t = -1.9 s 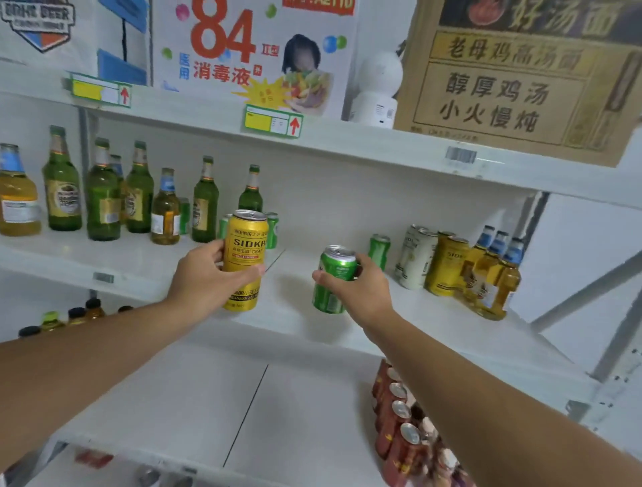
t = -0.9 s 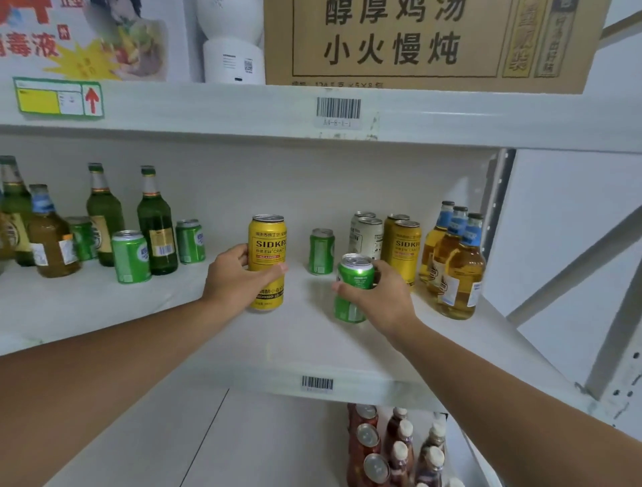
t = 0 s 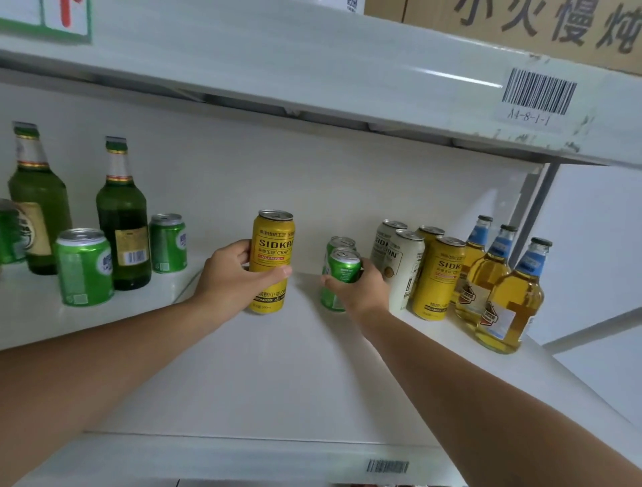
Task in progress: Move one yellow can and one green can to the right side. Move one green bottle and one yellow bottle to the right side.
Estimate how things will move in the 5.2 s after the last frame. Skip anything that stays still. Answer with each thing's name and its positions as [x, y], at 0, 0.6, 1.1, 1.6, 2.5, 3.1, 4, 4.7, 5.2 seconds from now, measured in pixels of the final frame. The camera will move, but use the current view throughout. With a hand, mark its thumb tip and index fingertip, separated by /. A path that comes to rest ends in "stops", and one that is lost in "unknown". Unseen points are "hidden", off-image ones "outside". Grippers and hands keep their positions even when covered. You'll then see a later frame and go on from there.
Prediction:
tall yellow can: [270, 261] [313, 273] [441, 315] [479, 317] [472, 301] [468, 294] stops
left hand: [289, 270]/[275, 256] [333, 284]/[319, 266] [468, 324]/[444, 302] [515, 330]/[472, 306] [491, 340]/[445, 302] [282, 362]/[259, 330] outside outside outside
right hand: [322, 278]/[346, 263] [369, 283]/[377, 274] [501, 336]/[495, 333] [555, 359]/[545, 337] [527, 361]/[517, 345] [396, 377]/[384, 340] outside outside outside

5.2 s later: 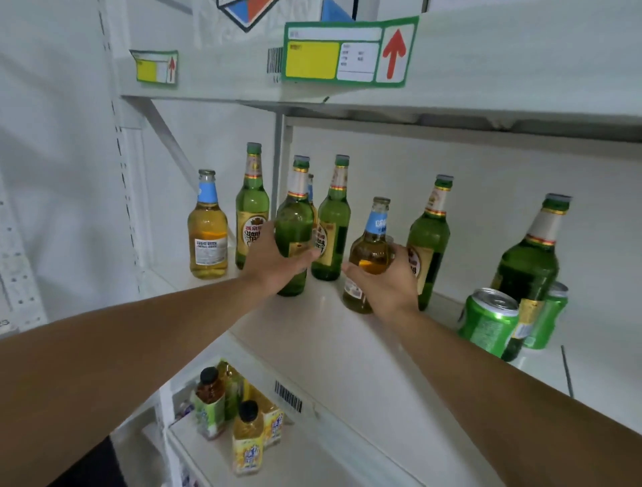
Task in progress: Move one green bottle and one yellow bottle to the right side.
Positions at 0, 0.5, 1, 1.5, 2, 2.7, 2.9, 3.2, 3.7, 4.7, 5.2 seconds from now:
green beer bottle: [295, 233] [289, 239] [268, 265] [236, 309] [344, 437] hidden hidden hidden hidden hidden outside
yellow bottle with blue neck label: [368, 261] [368, 267] [377, 287] [412, 337] outside hidden hidden hidden hidden hidden hidden
left hand: [318, 253]/[289, 227] [312, 254]/[294, 233] [301, 280]/[275, 256] [275, 334]/[248, 299] outside/[374, 432] unknown
right hand: [341, 263]/[381, 241] [345, 271]/[376, 248] [355, 294]/[386, 265] [373, 359]/[422, 301] outside unknown

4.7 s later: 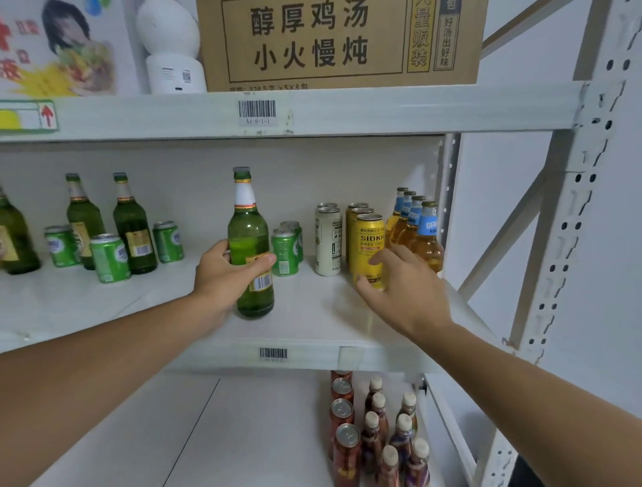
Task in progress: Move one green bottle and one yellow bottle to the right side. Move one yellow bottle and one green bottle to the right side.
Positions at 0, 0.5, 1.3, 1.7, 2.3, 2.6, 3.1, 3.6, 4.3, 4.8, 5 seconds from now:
green beer bottle: [250, 251] [210, 256] [241, 225] [251, 221] stops
left hand: [274, 259]/[256, 247] [235, 265]/[218, 253] [258, 234]/[249, 229] [266, 231]/[256, 223] [227, 261]/[220, 242] [155, 280]/[150, 262] outside outside outside outside outside
right hand: [360, 273]/[371, 262] [268, 291]/[277, 276] [235, 273]/[247, 274] [236, 275]/[243, 274] [226, 272]/[241, 265] [192, 281]/[198, 262] [98, 312]/[107, 288] outside outside outside outside

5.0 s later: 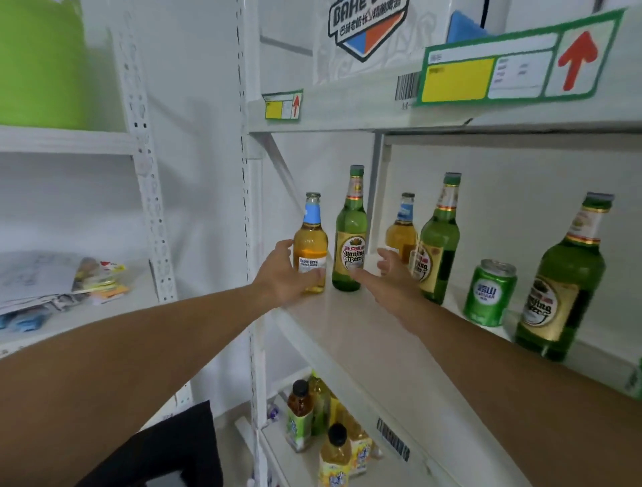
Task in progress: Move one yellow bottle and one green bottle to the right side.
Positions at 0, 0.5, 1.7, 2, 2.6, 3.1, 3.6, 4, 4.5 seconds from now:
yellow bottle with blue neck label: [310, 249] [311, 247] [288, 322] [355, 383] hidden hidden hidden hidden hidden
green beer bottle: [350, 236] [351, 233] [420, 331] [583, 450] hidden hidden hidden hidden hidden
left hand: [325, 271]/[294, 242] [324, 259]/[303, 245] [317, 348]/[283, 313] [402, 430]/[354, 376] unknown
right hand: [350, 266]/[377, 246] [332, 249]/[355, 236] [383, 366]/[418, 327] outside/[579, 433] unknown

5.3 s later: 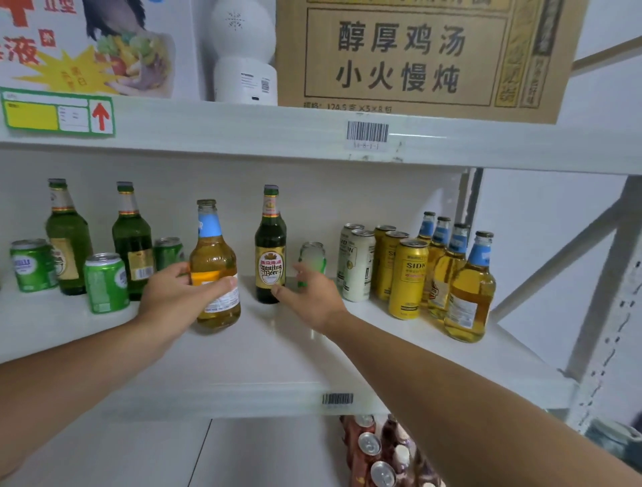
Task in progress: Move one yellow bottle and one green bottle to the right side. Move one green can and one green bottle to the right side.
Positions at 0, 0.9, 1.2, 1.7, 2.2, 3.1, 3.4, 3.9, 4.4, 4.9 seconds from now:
yellow bottle with blue neck label: [214, 273] [330, 322] [417, 340] [503, 324] [504, 313] [499, 322] stops
left hand: [236, 282]/[218, 271] [360, 347]/[330, 323] [453, 370]/[413, 344] [540, 342]/[502, 327] [538, 332]/[501, 314] [306, 357]/[283, 330] [102, 404]/[86, 367] outside [126, 296]/[90, 278] [120, 282]/[99, 273]
right hand: [275, 286]/[294, 263] [401, 345]/[414, 321] [493, 371]/[489, 348] [604, 400]/[587, 382] [580, 405]/[567, 392] [417, 402]/[406, 370] [215, 415]/[217, 364] [81, 384]/[106, 346] [167, 296]/[180, 281] [147, 268]/[157, 262]

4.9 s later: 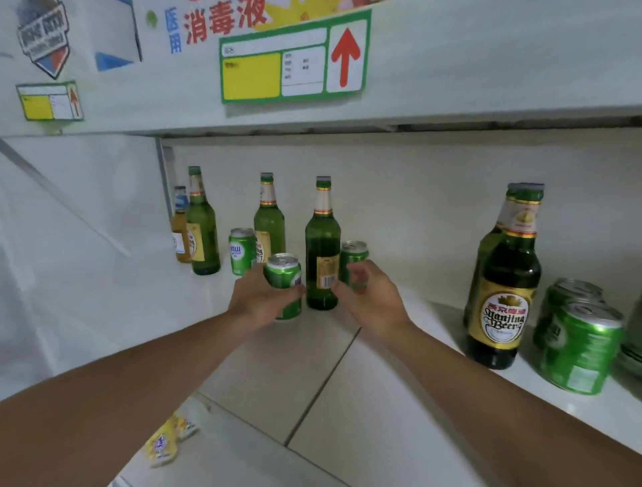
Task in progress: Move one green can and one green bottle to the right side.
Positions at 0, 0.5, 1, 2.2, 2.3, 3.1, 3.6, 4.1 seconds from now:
short green can: [283, 285] [260, 284] [256, 283] [379, 374] [395, 383] [380, 344] [385, 337] [390, 336]
green beer bottle: [323, 249] [322, 249] [321, 256] outside outside [521, 331] [509, 309] [508, 308]
left hand: [304, 289]/[287, 274] [278, 291]/[266, 273] [271, 291]/[262, 276] [423, 394]/[382, 348] [444, 405]/[395, 350] [413, 355]/[382, 319] [414, 349]/[387, 313] [419, 347]/[395, 313]
right hand: [332, 281]/[343, 274] [300, 267]/[327, 252] [294, 276]/[321, 257] outside outside [481, 367]/[536, 338] [471, 344]/[513, 320] [468, 342]/[508, 324]

